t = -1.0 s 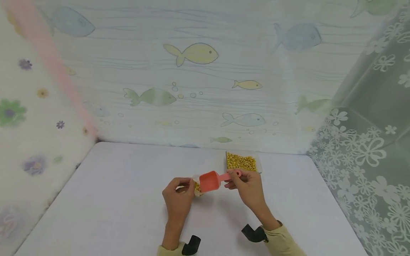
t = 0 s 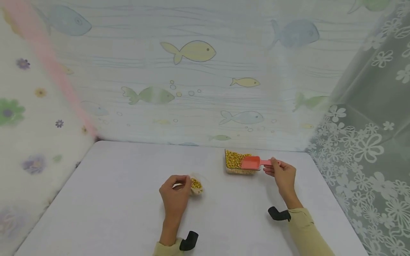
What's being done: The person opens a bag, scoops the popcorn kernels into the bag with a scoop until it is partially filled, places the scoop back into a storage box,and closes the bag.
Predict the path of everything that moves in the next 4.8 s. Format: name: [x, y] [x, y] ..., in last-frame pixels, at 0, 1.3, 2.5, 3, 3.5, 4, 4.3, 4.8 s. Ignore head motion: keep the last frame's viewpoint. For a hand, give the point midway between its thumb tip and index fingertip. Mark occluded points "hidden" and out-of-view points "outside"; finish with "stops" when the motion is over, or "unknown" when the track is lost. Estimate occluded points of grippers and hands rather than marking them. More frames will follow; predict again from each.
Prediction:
pink plastic scoop: [254, 163] [246, 163] [253, 161] [253, 162] [250, 164] [240, 171] [231, 175] [216, 181]
right hand: [268, 160] [257, 159] [269, 162] [267, 164] [265, 165] [254, 170] [246, 172] [232, 176]

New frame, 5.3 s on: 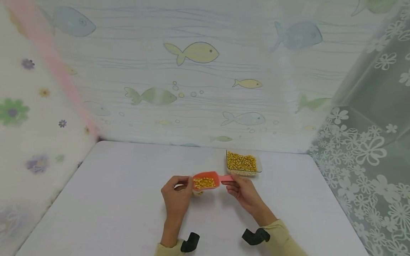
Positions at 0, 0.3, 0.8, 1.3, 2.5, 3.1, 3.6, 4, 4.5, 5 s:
pink plastic scoop: [211, 181] [209, 181] [208, 181] [206, 181] [202, 180] [199, 180] [200, 180] [200, 180] [201, 180] [214, 179]
right hand: [227, 176] [225, 175] [223, 175] [219, 172] [203, 171] [200, 172] [201, 172] [202, 172] [204, 173] [228, 168]

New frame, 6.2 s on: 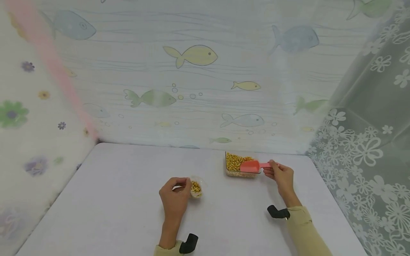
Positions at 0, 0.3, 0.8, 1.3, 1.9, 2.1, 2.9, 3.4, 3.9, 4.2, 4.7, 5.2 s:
small clear zip bag of kernels: [196, 188] [196, 188] [196, 188] [196, 188] [196, 188] [197, 188] [204, 188] [214, 188] [217, 186] [220, 185] [223, 181] [224, 181]
left hand: [188, 180] [187, 180] [187, 180] [188, 180] [187, 179] [187, 180] [191, 176] [204, 179] [207, 175] [210, 171] [217, 170] [219, 170]
right hand: [267, 161] [267, 162] [268, 162] [283, 163] [207, 194] [202, 192] [211, 176] [223, 174] [229, 176] [232, 173] stops

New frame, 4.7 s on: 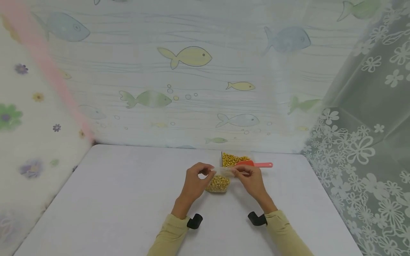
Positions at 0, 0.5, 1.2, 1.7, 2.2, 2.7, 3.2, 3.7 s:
small clear zip bag of kernels: [219, 181] [220, 181] [220, 182] [220, 183] [220, 183] [221, 182] [221, 182] [226, 176]
left hand: [213, 170] [215, 170] [217, 171] [219, 173] [219, 173] [217, 173] [215, 171] [219, 163]

